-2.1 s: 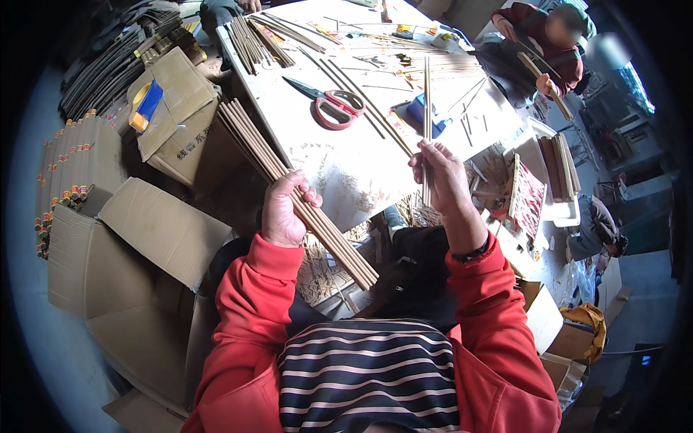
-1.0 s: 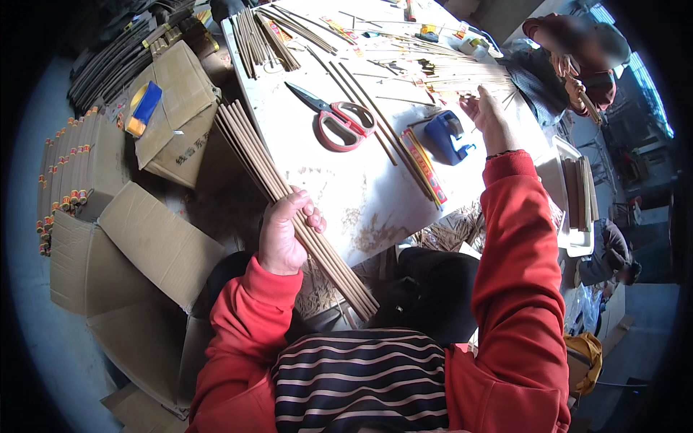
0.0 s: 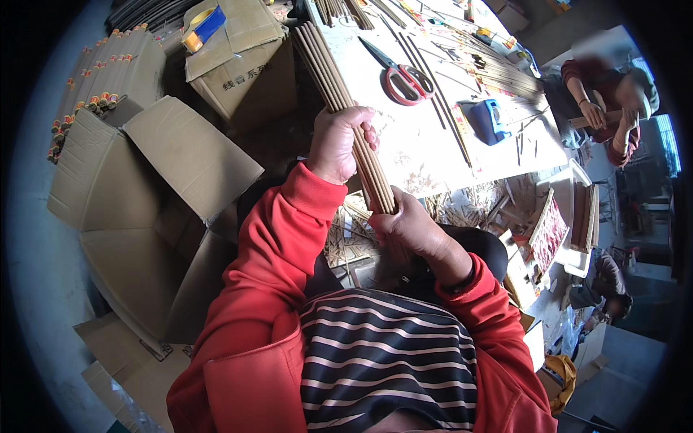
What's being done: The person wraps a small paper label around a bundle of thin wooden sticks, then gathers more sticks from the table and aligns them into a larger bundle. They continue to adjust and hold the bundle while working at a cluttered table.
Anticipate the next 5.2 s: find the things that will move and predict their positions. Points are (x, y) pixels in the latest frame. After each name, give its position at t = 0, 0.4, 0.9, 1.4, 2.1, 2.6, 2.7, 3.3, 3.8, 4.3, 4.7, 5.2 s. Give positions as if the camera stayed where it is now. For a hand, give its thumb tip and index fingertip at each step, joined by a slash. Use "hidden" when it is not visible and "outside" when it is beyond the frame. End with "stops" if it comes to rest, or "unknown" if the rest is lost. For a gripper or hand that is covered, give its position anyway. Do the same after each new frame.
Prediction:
large bundle of wooden sticks: (352, 132) (344, 135) (353, 134) (359, 135) (369, 140) (367, 141) (367, 139) (362, 138) (351, 138) (358, 141) (353, 125) (356, 154)
small bunch of thin wooden sticks: hidden hidden hidden hidden hidden hidden hidden (389, 111) (436, 88) (458, 98) (456, 86) (456, 86)
left hand: (371, 111)/(364, 120) (354, 102)/(347, 111) (379, 126)/(370, 131) (380, 124)/(382, 129) (379, 116)/(390, 126) (373, 118)/(391, 119) (375, 119)/(393, 122) (373, 120)/(387, 116) (366, 118)/(365, 126) (369, 112)/(362, 123) (377, 118)/(370, 121) (360, 107)/(355, 121)
right hand: (369, 222)/(373, 207) (367, 229)/(369, 211) (369, 202)/(381, 183) (380, 196)/(389, 190) (398, 184)/(397, 184) (402, 178)/(399, 180) (398, 179)/(395, 181) (398, 172)/(397, 180) (428, 161)/(428, 161) (478, 138)/(483, 132) (364, 212)/(369, 199) (365, 239)/(370, 233)

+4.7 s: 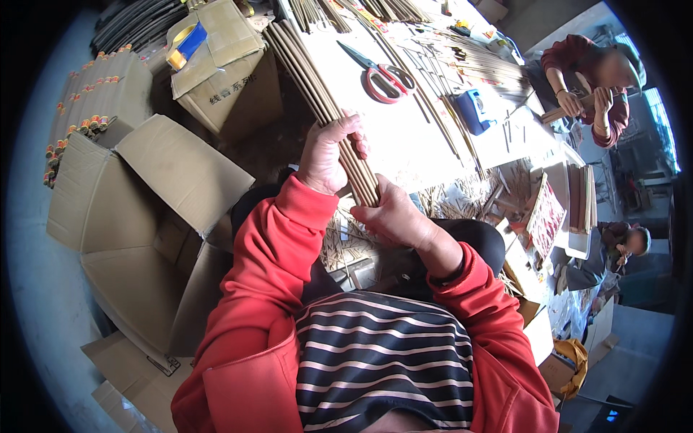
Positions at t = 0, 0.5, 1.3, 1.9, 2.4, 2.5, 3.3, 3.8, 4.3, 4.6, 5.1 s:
large bundle of wooden sticks: (336, 128) (339, 156) (344, 167) (336, 153) (333, 172) (338, 166) (363, 185) (346, 159) (348, 156) (326, 148) (338, 151)
left hand: (358, 118)/(351, 123) (339, 109)/(336, 124) (346, 116)/(347, 120) (338, 114)/(330, 123) (324, 107)/(315, 122) (328, 103)/(319, 115) (377, 141)/(372, 146) (362, 132)/(355, 140) (362, 133)/(354, 146) (329, 112)/(324, 129) (341, 114)/(337, 131)
right hand: (355, 213)/(359, 199) (357, 239)/(361, 233) (351, 246)/(357, 237) (361, 227)/(363, 215) (359, 256)/(358, 240) (365, 251)/(364, 237) (368, 257)/(368, 249) (360, 242)/(362, 232) (363, 235)/(363, 221) (452, 153)/(452, 161) (467, 150)/(470, 153)

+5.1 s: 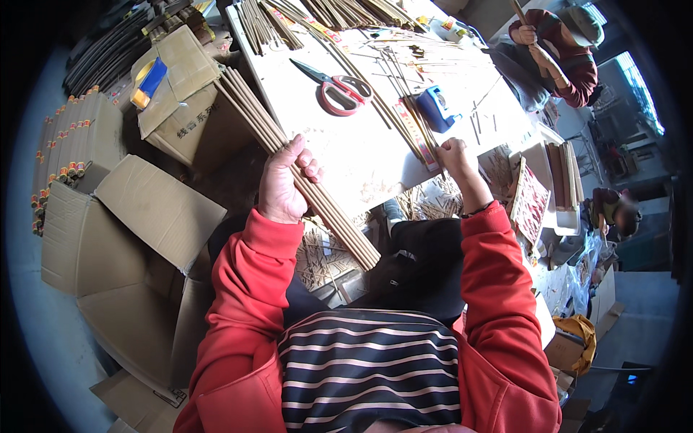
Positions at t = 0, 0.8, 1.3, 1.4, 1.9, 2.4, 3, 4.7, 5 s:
single thin wooden stick: (417, 117) (419, 115) (315, 142) (307, 143) hidden hidden hidden hidden hidden
left hand: (296, 135)/(296, 152) (298, 133)/(296, 150) (298, 132)/(300, 147) (295, 131)/(299, 147) (278, 126)/(299, 145) (292, 131)/(298, 145) (298, 141)/(294, 156) (298, 137)/(295, 154) (291, 131)/(289, 149)
right hand: (439, 148)/(442, 151) (439, 140)/(444, 146) (364, 212)/(358, 192) (358, 214)/(352, 193) (346, 226)/(340, 207) (345, 232)/(338, 213) (322, 248)/(319, 248) (320, 257)/(329, 254) (321, 257)/(315, 241)

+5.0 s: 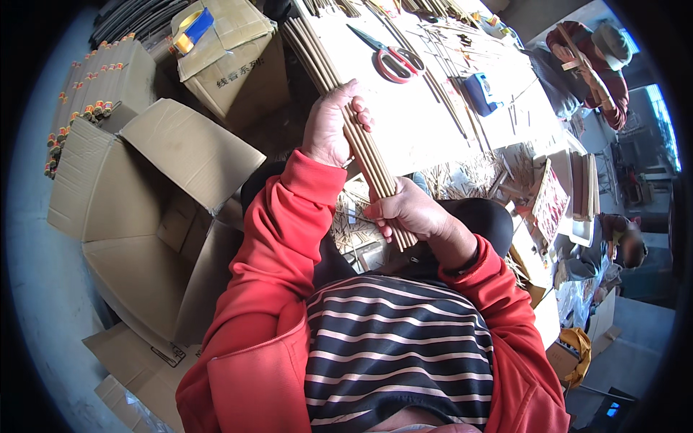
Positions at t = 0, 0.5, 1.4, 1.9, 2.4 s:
large bundle of wooden sticks: (355, 132) (348, 76) (383, 48) (364, 104) (365, 113)
left hand: (354, 83)/(350, 99) (386, 75)/(374, 77) (421, 80)/(414, 78) (387, 95)/(383, 105) (369, 83)/(373, 103)
right hand: (367, 209)/(359, 194) (373, 176)/(387, 161) (375, 132)/(383, 111) (381, 186)/(384, 181) (473, 128)/(478, 133)

